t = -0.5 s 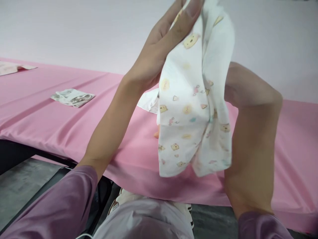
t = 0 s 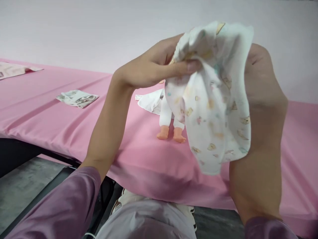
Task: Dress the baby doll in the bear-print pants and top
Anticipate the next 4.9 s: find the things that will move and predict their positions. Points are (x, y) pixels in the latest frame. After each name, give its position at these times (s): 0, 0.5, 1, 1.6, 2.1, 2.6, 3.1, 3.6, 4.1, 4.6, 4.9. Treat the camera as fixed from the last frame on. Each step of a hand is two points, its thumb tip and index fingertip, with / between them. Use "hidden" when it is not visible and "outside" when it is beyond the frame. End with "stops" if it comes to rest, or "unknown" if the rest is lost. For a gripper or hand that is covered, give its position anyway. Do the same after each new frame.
white bear-print baby pants: (211, 96) (197, 89) (189, 95) (192, 94) (198, 90) (218, 86) (187, 119) (180, 135) (172, 148) (168, 146) (169, 144)
left hand: (193, 66)/(189, 64) (187, 87)/(190, 77) (191, 64)/(181, 77) (187, 60)/(180, 76) (183, 66)/(179, 70) (200, 93)/(190, 83) (177, 112)/(183, 104) (178, 131)/(178, 123) (157, 135)/(158, 137) (157, 134)/(154, 135) (157, 133)/(158, 134)

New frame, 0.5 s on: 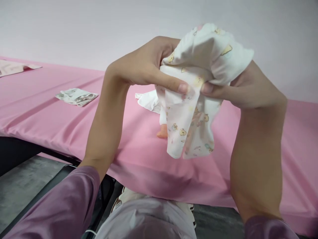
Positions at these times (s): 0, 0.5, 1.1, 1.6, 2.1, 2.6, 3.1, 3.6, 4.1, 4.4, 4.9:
white bear-print baby pants: (199, 86) (191, 93) (194, 92) (200, 88) (220, 84) (189, 117) (182, 134) (172, 146) (169, 145) (169, 143) (172, 132)
left hand: (189, 84)/(192, 74) (193, 61)/(183, 74) (189, 57)/(182, 73) (185, 63)/(180, 67) (202, 90)/(192, 80) (179, 110)/(185, 102) (179, 130)/(179, 122) (158, 134)/(159, 135) (157, 133)/(154, 134) (157, 132)/(158, 133) (160, 117)/(159, 111)
right hand: (199, 89)/(202, 87) (191, 114)/(182, 97) (193, 117)/(180, 95) (206, 107)/(188, 85) (233, 81)/(209, 70) (206, 114)/(193, 114) (188, 127)/(185, 126) (164, 134)/(168, 132) (167, 135)/(170, 130) (168, 133)/(169, 119) (172, 122)/(175, 120)

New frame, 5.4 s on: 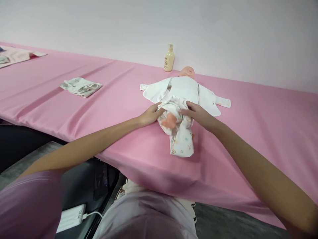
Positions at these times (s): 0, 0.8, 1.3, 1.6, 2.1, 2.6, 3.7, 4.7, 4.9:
white bear-print baby pants: (178, 125) (180, 128) (182, 129) (184, 129) (186, 131) (188, 131) (194, 124) (195, 124) (196, 127)
left hand: (171, 108)/(171, 109) (185, 110)/(182, 111) (190, 111)/(188, 112) (187, 113)/(186, 112) (180, 113)/(186, 111) (189, 118)/(190, 119) (182, 131)/(187, 130) (186, 126)/(189, 125) (188, 127)/(188, 128)

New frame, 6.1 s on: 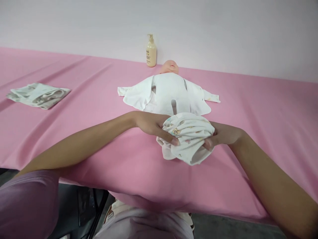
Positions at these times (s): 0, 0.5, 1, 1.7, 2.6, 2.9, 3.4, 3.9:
white bear-print baby pants: (187, 137) (192, 141) (192, 145) (186, 144) (182, 135) (183, 136) (184, 134) (184, 134)
left hand: (177, 150)/(177, 146) (187, 149)/(185, 144) (192, 144)/(186, 130) (185, 147)/(181, 132) (185, 134)/(179, 122) (190, 133)/(183, 124) (192, 139)/(185, 118) (193, 140)/(188, 124)
right hand: (202, 145)/(186, 141) (191, 145)/(188, 133) (196, 144)/(198, 143) (195, 141)/(192, 140) (193, 133)/(183, 122) (194, 127)/(184, 123) (195, 121)/(184, 118) (195, 116)/(183, 119)

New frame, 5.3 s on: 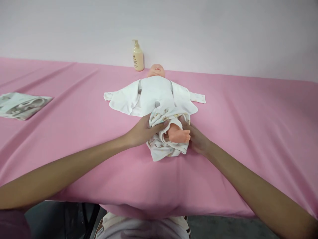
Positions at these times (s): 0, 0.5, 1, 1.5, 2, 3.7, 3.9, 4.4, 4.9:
white bear-print baby pants: (167, 133) (167, 133) (166, 133) (166, 136) (160, 133) (152, 126) (150, 125) (153, 124) (153, 122)
left hand: (172, 122)/(169, 118) (166, 128)/(156, 126) (146, 127)/(145, 132) (151, 140)/(146, 137) (149, 123)/(142, 130) (141, 100)/(140, 106) (139, 97)/(138, 101) (137, 94)/(134, 100) (138, 90)/(136, 100)

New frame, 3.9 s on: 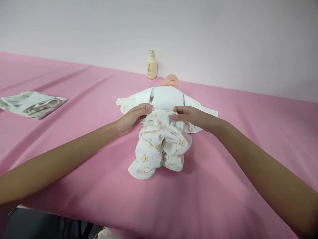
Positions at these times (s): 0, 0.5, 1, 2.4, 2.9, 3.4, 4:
white bear-print baby pants: (162, 141) (164, 138) (165, 136) (165, 135) (170, 137) stops
left hand: (154, 110)/(152, 113) (152, 106)/(146, 111) (153, 102)/(148, 110) (157, 101)/(156, 106) (158, 102)/(162, 104) unknown
right hand: (167, 119)/(177, 119) (185, 115)/(185, 122) (181, 103)/(177, 109) (184, 104)/(182, 112) (184, 103)/(182, 108) (184, 102)/(186, 110) (176, 90)/(180, 97)

